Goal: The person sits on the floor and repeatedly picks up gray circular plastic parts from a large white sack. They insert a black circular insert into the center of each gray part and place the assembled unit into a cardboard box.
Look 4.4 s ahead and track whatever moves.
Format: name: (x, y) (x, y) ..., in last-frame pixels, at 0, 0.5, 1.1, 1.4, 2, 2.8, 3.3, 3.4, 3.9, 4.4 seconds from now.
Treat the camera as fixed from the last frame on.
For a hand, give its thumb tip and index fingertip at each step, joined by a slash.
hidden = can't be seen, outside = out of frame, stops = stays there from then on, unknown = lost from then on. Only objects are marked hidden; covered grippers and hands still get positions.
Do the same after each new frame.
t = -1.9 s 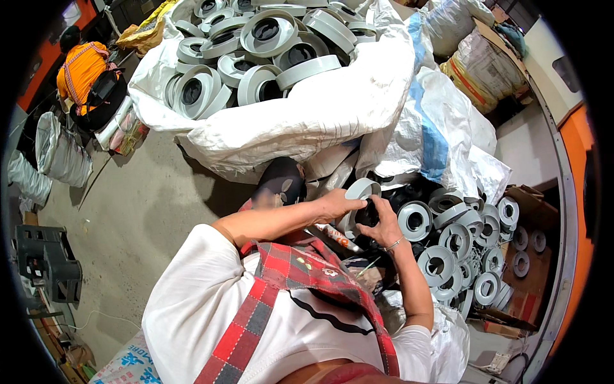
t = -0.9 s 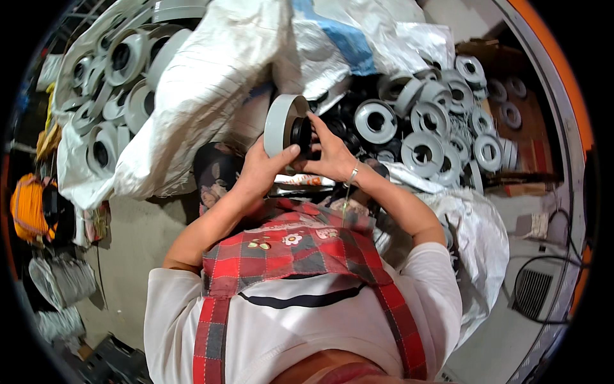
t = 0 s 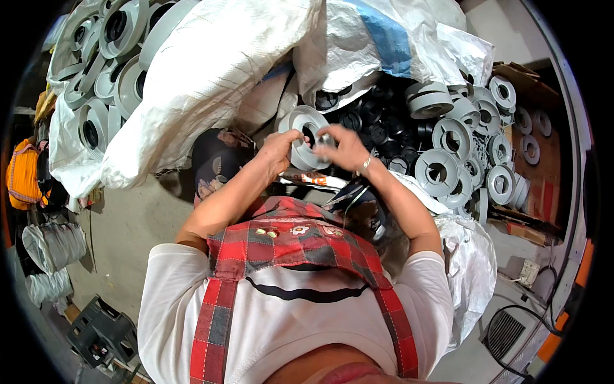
gray plastic ring: (306, 137) (281, 136) (297, 171) (295, 148) (277, 83) hidden hidden hidden hidden hidden
black round insert: (326, 143) (307, 117) (310, 167) (317, 147) hidden hidden hidden hidden hidden hidden
gray plastic ring: (431, 105) (431, 105) (431, 105) (431, 105) (431, 105) (391, 132) (292, 135) (286, 132) (306, 137) (298, 164)
black round insert: hidden hidden hidden hidden hidden hidden hidden hidden (324, 132) (310, 164)
gray plastic ring: (426, 92) (426, 92) (426, 92) (426, 92) (426, 92) (375, 138) (383, 143) stops
left hand: (301, 134)/(305, 135) (281, 130)/(288, 131) (291, 154)/(304, 147) (305, 158)/(305, 138) (273, 121)/(244, 43) (325, 163)/(334, 137) (299, 136)/(295, 141) (291, 132)/(290, 139) (296, 129)/(307, 125) (294, 147)/(304, 150)
right hand: (321, 152)/(324, 137) (314, 134)/(317, 128) (324, 185)/(304, 157) (321, 140)/(318, 159) (325, 143)/(321, 133) (377, 155)/(391, 123) (353, 89)/(356, 87) (338, 88)/(341, 90) (319, 148)/(326, 122) (321, 179)/(307, 151)

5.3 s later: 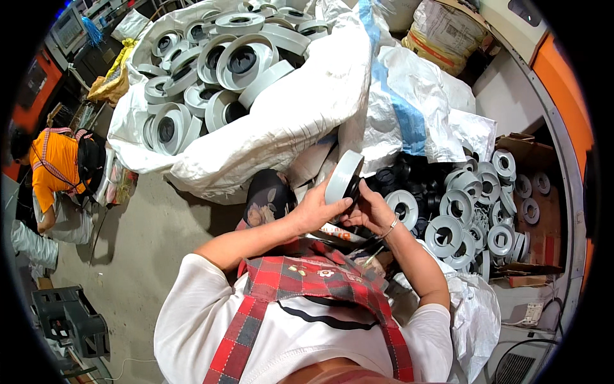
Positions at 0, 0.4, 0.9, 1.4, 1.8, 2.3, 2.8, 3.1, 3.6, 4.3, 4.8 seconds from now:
gray plastic ring: (343, 180) (348, 197) (364, 164) hidden hidden hidden hidden hidden hidden hidden hidden
black round insert: (354, 189) (358, 204) (361, 172) hidden hidden hidden hidden hidden hidden hidden hidden
gray plastic ring: (399, 210) (399, 210) (399, 210) (390, 202) (340, 192) (321, 196) (342, 195) (344, 202) (342, 209) (346, 190) (331, 51)
black round insert: hidden hidden hidden hidden hidden (375, 199) (354, 196) (350, 206) (351, 213) (357, 198) hidden
left hand: (348, 202)/(347, 185) (345, 200)/(347, 199) (353, 193)/(350, 167) (353, 167)/(338, 141) (327, 187)/(334, 188) (322, 216)/(334, 196) (339, 191)/(343, 190) (338, 191)/(344, 195) (340, 199)/(345, 200) (345, 204)/(346, 199) (309, 44)/(305, 21)
right hand: (364, 181)/(344, 197) (355, 219)/(362, 185) (364, 197)/(355, 208) (397, 206)/(408, 201) (382, 184)/(385, 175) (384, 198)/(385, 203) (351, 211)/(364, 180) (358, 218)/(349, 195) (360, 228)/(348, 201) (358, 204)/(362, 209) (426, 218)/(441, 222)

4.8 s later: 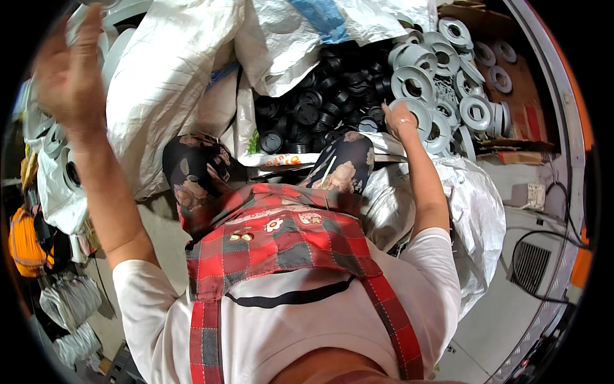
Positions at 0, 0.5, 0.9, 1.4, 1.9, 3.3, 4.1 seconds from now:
gray plastic ring: (411, 118) (295, 116) (234, 125) (248, 125) (255, 157) (80, 46) hidden
black round insert: hidden hidden (311, 105) (272, 113) (279, 143) (93, 38) hidden
right hand: (380, 107)/(399, 107) (333, 101)/(314, 100) (305, 127)/(299, 107) (276, 127)/(281, 115) (295, 156)/(267, 133) outside/(225, 6) (273, 24)/(274, 35)

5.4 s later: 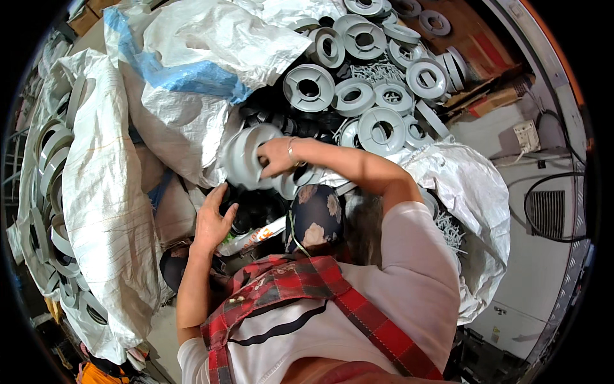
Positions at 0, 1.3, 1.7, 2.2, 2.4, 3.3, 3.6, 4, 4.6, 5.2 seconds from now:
gray plastic ring: (249, 157) (223, 202) (213, 195) (208, 226) (200, 238) (178, 265) hidden hidden hidden hidden
black round insert: hidden hidden hidden (218, 214) (212, 230) (197, 251) hidden hidden hidden hidden
gray plastic ring: (266, 147) (233, 182) (233, 182) (233, 182) (233, 182) (233, 182) (233, 182) (233, 182) (237, 183) (215, 194)
gray plastic ring: (299, 176) (284, 186) stops
black round insert: hidden hidden hidden hidden hidden hidden hidden hidden (262, 145) (212, 173)
left hand: (234, 207)/(224, 186) (244, 225)/(229, 202) (231, 212)/(213, 200) (203, 235)/(206, 219) (199, 247)/(201, 233) (209, 287)/(188, 258) (100, 283)/(55, 261) (239, 246)/(230, 231) (244, 198)/(241, 191) (197, 190)/(209, 178)
right hand: (268, 168)/(270, 155) (303, 127)/(308, 110) (272, 120)/(274, 109) (226, 229)/(205, 196) (229, 241)/(195, 218) (204, 255)/(203, 237) (208, 173)/(220, 166) (233, 174)/(239, 154) (272, 158)/(259, 145) (221, 186)/(209, 154)

